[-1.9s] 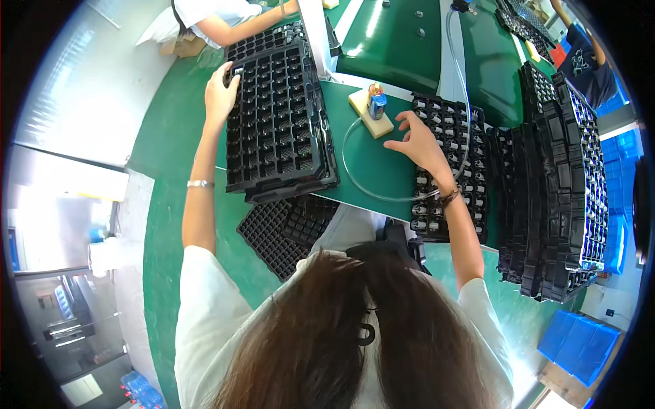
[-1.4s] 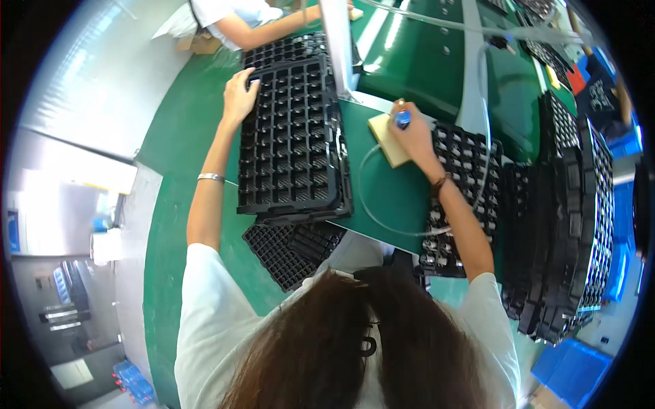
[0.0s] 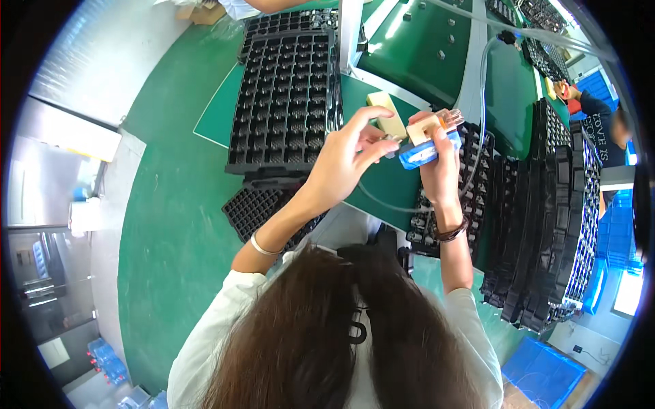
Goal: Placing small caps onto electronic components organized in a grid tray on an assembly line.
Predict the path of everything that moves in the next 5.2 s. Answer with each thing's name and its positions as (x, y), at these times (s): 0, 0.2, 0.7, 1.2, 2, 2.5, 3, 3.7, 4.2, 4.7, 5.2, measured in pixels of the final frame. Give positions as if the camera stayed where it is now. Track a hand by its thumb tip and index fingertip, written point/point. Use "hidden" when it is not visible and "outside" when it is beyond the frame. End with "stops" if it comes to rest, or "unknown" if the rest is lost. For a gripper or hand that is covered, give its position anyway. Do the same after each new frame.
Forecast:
blue and orange battery tester: (430, 140) (433, 167) (429, 183) (414, 125) (397, 109) (437, 56) (449, 52) (408, 388) (383, 401) (493, 303) (477, 275)
empty black grid tray: (281, 100) (281, 100) (281, 100) (281, 100) (281, 100) (289, 97) (284, 102) (161, 211) (268, 215) (287, 196) (280, 211)
empty black fine-grid tray: (251, 212) (251, 212) (251, 212) (251, 212) (251, 212) (251, 212) (251, 212) (251, 212) (251, 212) (251, 212) (235, 235)
small cylindrical metal component: (391, 143) (398, 166) (396, 183) (397, 128) hidden hidden hidden hidden hidden hidden hidden
left hand: (393, 146)/(389, 118) (403, 170)/(401, 137) (405, 190)/(400, 139) (369, 166)/(373, 157) (333, 190)/(328, 196) (288, 170)/(286, 155) (237, 159)/(235, 159) (188, 261)/(183, 256) (268, 246)/(267, 240) (297, 229)/(292, 231) (276, 240)/(276, 242)
right hand: (440, 126)/(422, 117) (439, 155)/(419, 143) (427, 180)/(411, 163) (402, 118)/(409, 114) (408, 144)/(418, 122) (426, 55)/(436, 58) (440, 51)/(451, 54) (457, 408)/outside outside (499, 325)/(502, 308) (497, 289)/(495, 265)

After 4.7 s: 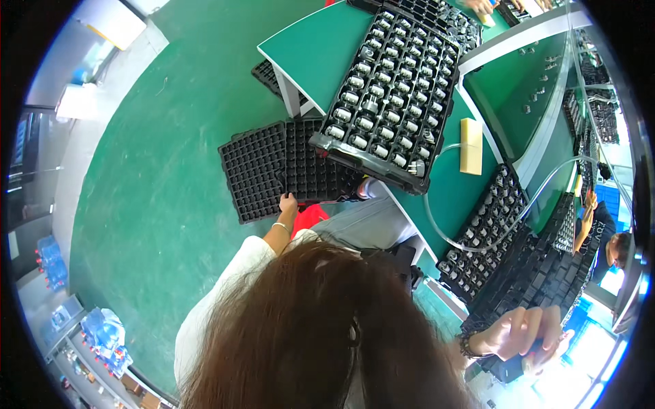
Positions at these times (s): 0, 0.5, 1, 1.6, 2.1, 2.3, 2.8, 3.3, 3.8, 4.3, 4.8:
blue and orange battery tester: (537, 358) (523, 332) (515, 316) (496, 292) (488, 264) (484, 266) (492, 164) (488, 142) stops
empty black grid tray: (312, 161) (311, 182) stops
empty black fine-grid tray: (253, 172) (239, 183) (225, 212) stops
black grid tray of metal components: (485, 233) (485, 233) (485, 233) (485, 233) (485, 233) (485, 233) (485, 233) (485, 233) (477, 223) (474, 219) (486, 227)
small cylindrical metal component: (417, 168) (417, 168) (414, 167) (420, 157) (454, 237) (453, 240) (473, 156) hidden hidden hidden hidden
left hand: (292, 192)/(285, 192) (268, 197)/(266, 198) (407, 176)/(416, 158) (431, 164)/(433, 147) (459, 248)/(462, 230) (454, 248)/(457, 231) (437, 191)/(439, 171) (437, 238)/(442, 233) (440, 261)/(427, 259) (416, 254)/(419, 244) (406, 227)/(402, 230)
right hand: (535, 372)/(534, 360) (532, 346)/(531, 326) (528, 325)/(521, 304) (519, 287)/(515, 268) (488, 262)/(484, 234) (481, 263)/(480, 238) (486, 151)/(487, 151) (481, 159)/(503, 152) (478, 280)/(480, 281) (478, 276)/(479, 278) (490, 229)/(497, 222)

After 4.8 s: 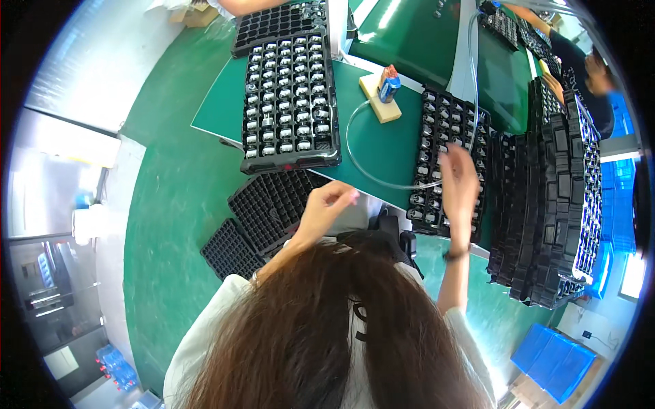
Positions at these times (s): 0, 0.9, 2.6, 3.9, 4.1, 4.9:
blue and orange battery tester: (389, 85) (391, 86) (436, 33) (407, 142) (410, 98) (392, 88)
small cylindrical metal component: hidden hidden (302, 144) (376, 149) (392, 103) hidden
left hand: (352, 195)/(354, 200) (347, 192)/(352, 193) (300, 144)/(300, 139) (389, 155)/(374, 124) (358, 142)/(354, 125) (328, 149)/(323, 129)
right hand: (442, 158)/(450, 148) (378, 86)/(391, 80) (427, 31)/(436, 34) (397, 136)/(389, 133) (397, 91)/(404, 90) (396, 129)/(412, 100)

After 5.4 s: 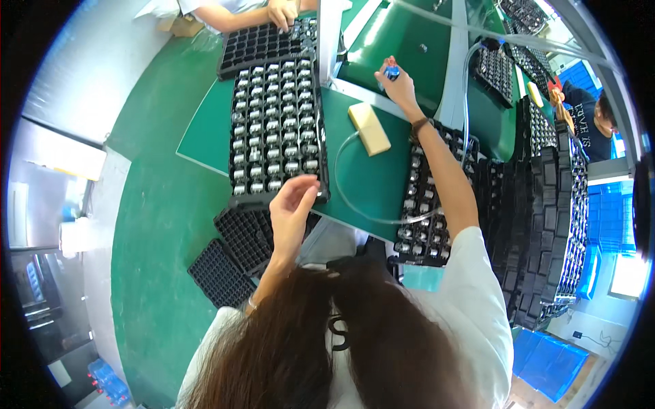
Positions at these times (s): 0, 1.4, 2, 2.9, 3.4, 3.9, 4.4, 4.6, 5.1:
blue and orange battery tester: (391, 71) (382, 173) stops
black grid tray of metal components: (493, 74) (493, 74) (493, 74) (497, 90) (487, 83) (468, 78) (463, 76) (455, 76) (461, 81)
left hand: (314, 190)/(313, 179) (363, 217)/(370, 223) (509, 130)/(496, 112) (472, 85)/(464, 85) (458, 76)/(455, 70) (436, 79)/(432, 74) (428, 78)/(421, 82) (432, 76)/(424, 79) (438, 76)/(422, 70)
right hand: (377, 75)/(387, 70) (427, 181)/(441, 161) (554, 308)/(553, 323) (496, 112)/(495, 120) (484, 99)/(478, 99) (469, 100)/(462, 102) (470, 110)/(468, 121) (491, 103)/(491, 114) (487, 93)/(489, 107)

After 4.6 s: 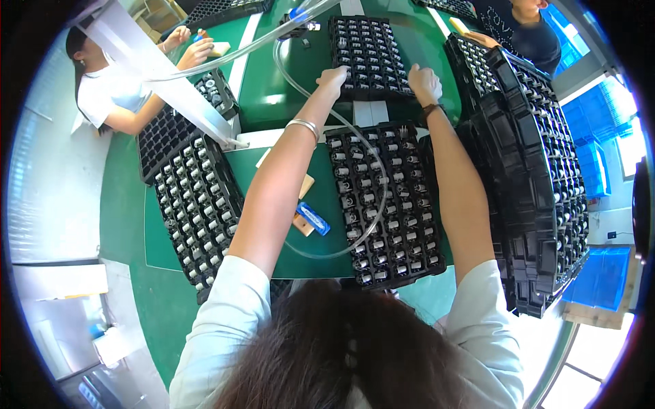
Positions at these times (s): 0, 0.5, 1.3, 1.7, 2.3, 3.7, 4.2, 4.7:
yellow sponge block: (288, 175) (288, 175) (298, 172) (274, 176) (262, 175) stops
clear air hose: (385, 194) (385, 194) (404, 183) (350, 167) (329, 160) stops
left hand: (347, 69)/(343, 74) (347, 69)/(331, 69) (301, 191)/(318, 164) (279, 192)/(288, 168) (293, 179)/(295, 151) (354, 55)/(337, 53) (357, 48)/(343, 46) (347, 48)/(325, 44)
right hand: (419, 67)/(426, 78) (413, 57)/(423, 70) (397, 182)/(414, 176) (349, 169)/(354, 156) (374, 108)/(375, 105) (399, 65)/(405, 69) (406, 57)/(417, 54) (411, 55)/(422, 48)

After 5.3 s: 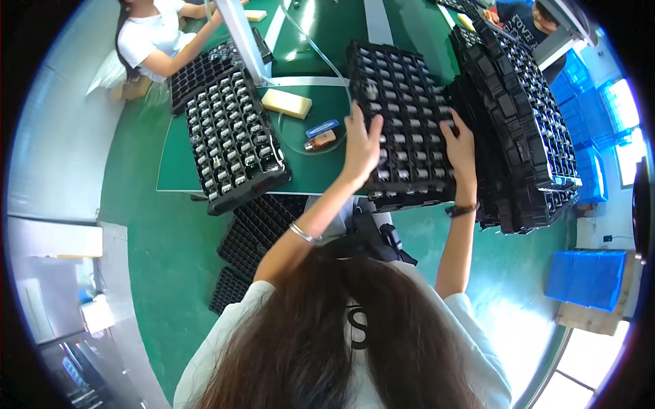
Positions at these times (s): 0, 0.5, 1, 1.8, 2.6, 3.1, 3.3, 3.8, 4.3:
blue and orange battery tester: (321, 135) (321, 135) (321, 135) (319, 138) (359, 133) (346, 133) (366, 131) (369, 148) (356, 154)
black grid tray of metal components: (406, 118) (410, 132) (389, 124) stops
small cylindrical metal component: hidden hidden hidden (233, 175) (324, 166) stops
left hand: (380, 116)/(355, 101) (398, 149)/(369, 133) (290, 159)/(286, 144) (227, 171)/(230, 170) (326, 173)/(317, 150) (330, 170)/(326, 155) (319, 173)/(319, 155) (328, 171)/(322, 158) (330, 172)/(322, 162)
right hand: (442, 122)/(449, 109) (449, 145)/(456, 132) (311, 319)/(237, 206) (330, 148)/(317, 124) (370, 125)/(364, 110) (375, 129)/(354, 113) (390, 125)/(366, 114) (394, 127)/(377, 123) (361, 133)/(357, 131)

